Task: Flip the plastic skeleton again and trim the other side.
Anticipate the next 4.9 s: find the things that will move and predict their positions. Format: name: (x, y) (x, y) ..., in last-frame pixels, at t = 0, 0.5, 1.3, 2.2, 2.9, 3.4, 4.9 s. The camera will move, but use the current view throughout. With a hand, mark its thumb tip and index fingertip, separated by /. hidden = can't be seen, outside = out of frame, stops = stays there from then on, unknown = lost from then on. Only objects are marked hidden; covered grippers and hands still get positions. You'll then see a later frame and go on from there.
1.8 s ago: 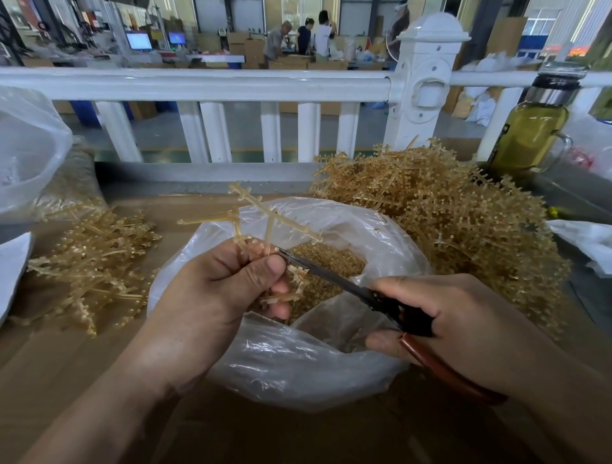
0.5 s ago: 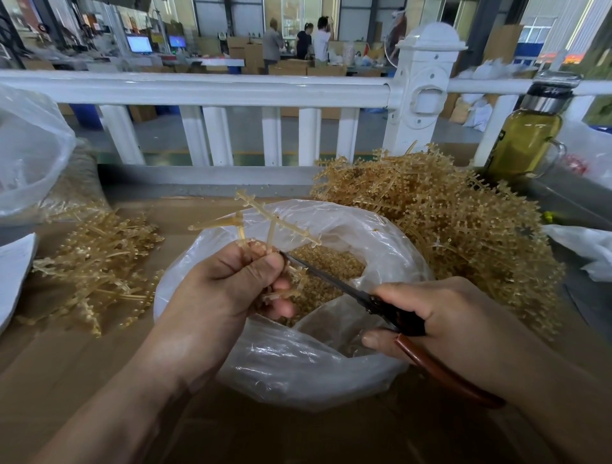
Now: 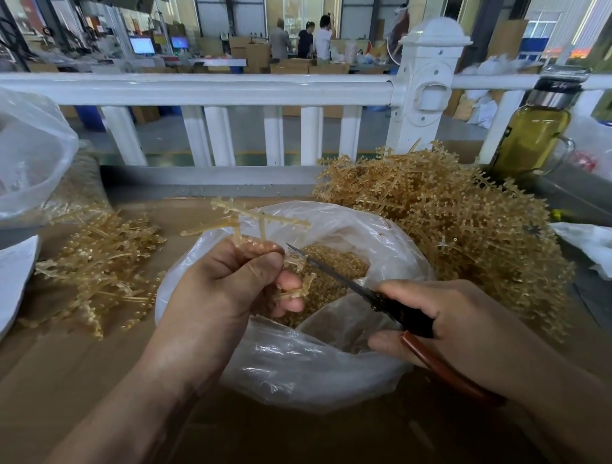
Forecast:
scissors with red-brown handles: (396, 311) (401, 307) (400, 310) (398, 309) (401, 311) (399, 312) (407, 303)
amber plastic skeleton: (265, 249) (279, 254) (279, 255) (284, 256) stops
left hand: (273, 259)/(281, 256) (282, 260)/(290, 267) (296, 260)/(291, 274) (302, 270)/(293, 271) (300, 265)/(292, 271) (286, 265)/(290, 271) (282, 260)/(279, 268)
right hand: (366, 345)/(377, 321) (376, 351)/(364, 295) (378, 345)/(372, 295) (373, 342)/(371, 307) (374, 339)/(379, 316) (375, 342)/(384, 322) (379, 342)/(359, 292)

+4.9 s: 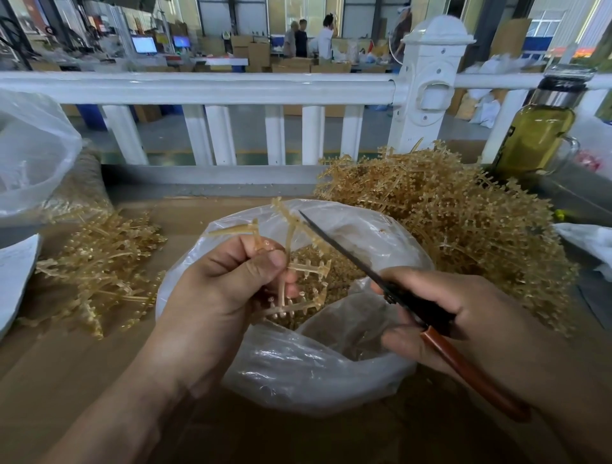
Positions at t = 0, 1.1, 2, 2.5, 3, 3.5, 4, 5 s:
scissors with red-brown handles: (411, 304) (400, 311) stops
amber plastic skeleton: (287, 258) (289, 270) (294, 275) (301, 276) (303, 278) stops
left hand: (284, 260)/(281, 268) (291, 269)/(284, 259) (296, 274)/(277, 256) (308, 277)/(284, 259) (303, 276)/(286, 261) (311, 279)/(281, 264) (300, 272)/(285, 264) (288, 260)/(288, 261)
right hand: (383, 344)/(362, 292) (377, 348)/(365, 286) (376, 348)/(366, 296) (375, 341)/(376, 312) (374, 340)/(378, 316) (375, 340)/(377, 318) (374, 341)/(380, 323) (372, 342)/(393, 332)

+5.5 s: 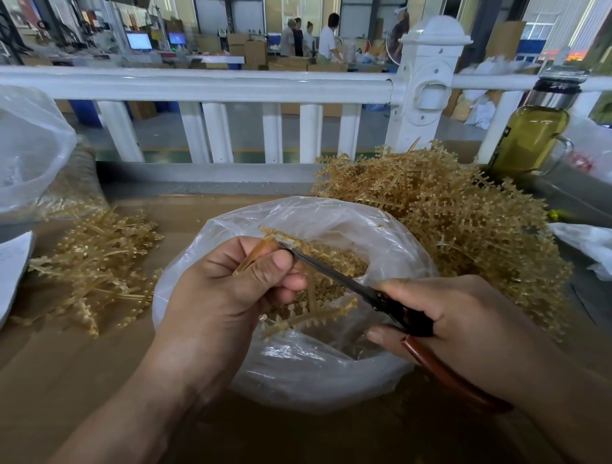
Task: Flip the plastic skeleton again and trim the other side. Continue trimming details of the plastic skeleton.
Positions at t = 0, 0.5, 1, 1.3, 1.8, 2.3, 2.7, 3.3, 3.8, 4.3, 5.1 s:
scissors with red-brown handles: (396, 310) (413, 279) (387, 294) (394, 282) (413, 267) (414, 269) (417, 267) (394, 283) (388, 310) stops
amber plastic skeleton: (306, 277) (324, 245) (327, 297) (325, 298) (340, 277) (349, 265) (336, 266) (273, 234) (237, 221) (258, 219) (268, 227)
left hand: (289, 260)/(294, 262) (285, 247)/(288, 254) (339, 295)/(321, 259) (335, 315)/(303, 328) (333, 290)/(321, 288) (362, 326)/(335, 260) (339, 272)/(333, 287) (307, 269)/(300, 254) (276, 246)/(268, 230) (294, 259)/(290, 245) (302, 264)/(302, 255)
right hand: (370, 334)/(388, 326) (386, 301)/(374, 272) (356, 317)/(346, 279) (365, 297)/(360, 268) (383, 272)/(382, 241) (373, 284)/(381, 253) (367, 283)/(384, 240) (361, 312)/(357, 251) (367, 355)/(347, 286) (361, 351)/(352, 284) (356, 342)/(361, 296)

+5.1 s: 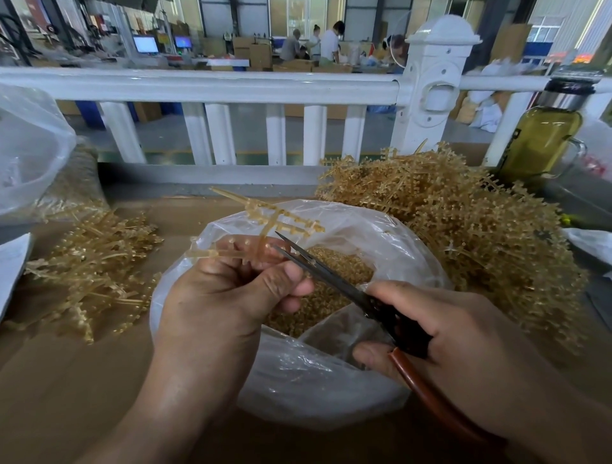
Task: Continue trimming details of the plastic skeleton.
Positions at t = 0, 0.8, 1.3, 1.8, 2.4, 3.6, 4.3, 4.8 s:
scissors with red-brown handles: (390, 322) (390, 324) (390, 324) (392, 327) (400, 326) (404, 320) (400, 318) (396, 321)
amber plastic skeleton: (264, 234) (262, 236) (258, 236) (258, 243) (269, 241) (292, 238) stops
left hand: (299, 273)/(300, 263) (303, 276)/(292, 263) (294, 266)/(299, 265) (296, 281)/(289, 266) (305, 281)/(298, 270) (312, 286)/(289, 278) (299, 276)/(282, 280) (277, 259)/(286, 272)
right hand: (356, 358)/(362, 307) (357, 351)/(369, 319) (360, 348)/(374, 326) (362, 359)/(365, 324) (368, 352)/(378, 331) (375, 347)/(395, 336) (373, 346)/(380, 325) (365, 352)/(362, 316)

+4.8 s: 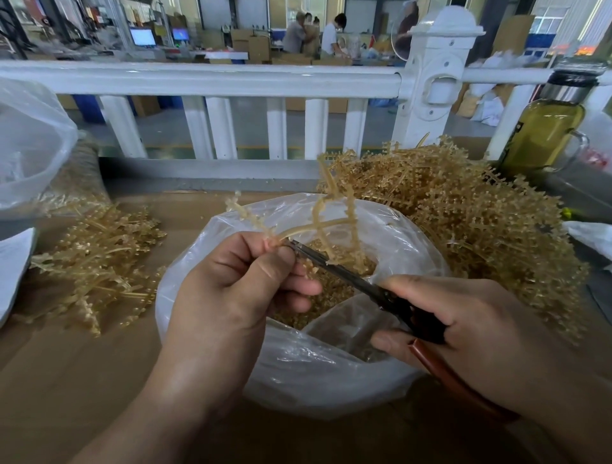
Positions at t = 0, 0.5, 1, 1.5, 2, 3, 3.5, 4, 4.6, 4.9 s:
amber plastic skeleton: (301, 228) (293, 228) (299, 226) (298, 227) (303, 231) (304, 242) (305, 247) (317, 253) (321, 261) (319, 264)
right hand: (372, 340)/(369, 305) (371, 345)/(383, 317) (372, 336)/(393, 330) (373, 336)/(388, 327) (377, 339)/(380, 316) unknown

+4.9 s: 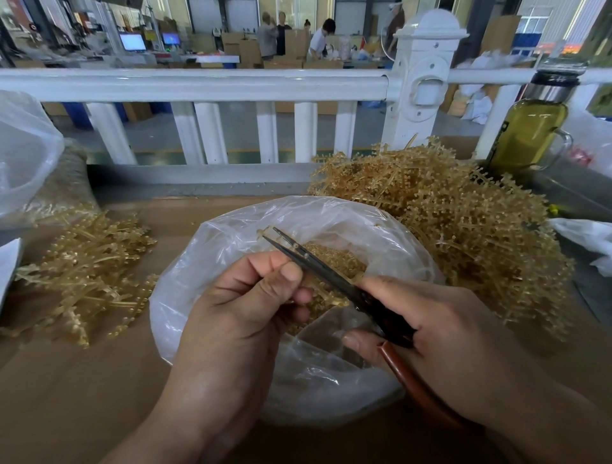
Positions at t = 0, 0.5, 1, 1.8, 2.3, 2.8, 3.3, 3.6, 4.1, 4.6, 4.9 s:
amber plastic skeleton: (304, 272) (304, 273) (305, 273) (309, 268) (308, 274) (309, 272) (300, 283) (299, 288) (298, 296) (304, 301) (305, 301)
left hand: (298, 275)/(302, 283) (297, 276)/(300, 279) (298, 275)/(299, 279) (298, 273)/(289, 272) (265, 243)/(284, 257) (271, 250)/(281, 249) (265, 251)/(270, 253) (267, 252)/(278, 257) (263, 249)/(269, 257) (278, 260)/(282, 265) (279, 260)/(283, 265)
right hand: (346, 336)/(346, 299) (346, 334)/(348, 309) (348, 334)/(360, 320) (353, 333)/(359, 316) (354, 332)/(356, 307) (351, 331)/(355, 303) (354, 338)/(356, 290) (351, 342)/(355, 293) (349, 346)/(350, 295) (349, 341)/(350, 298) (348, 338)/(345, 302)

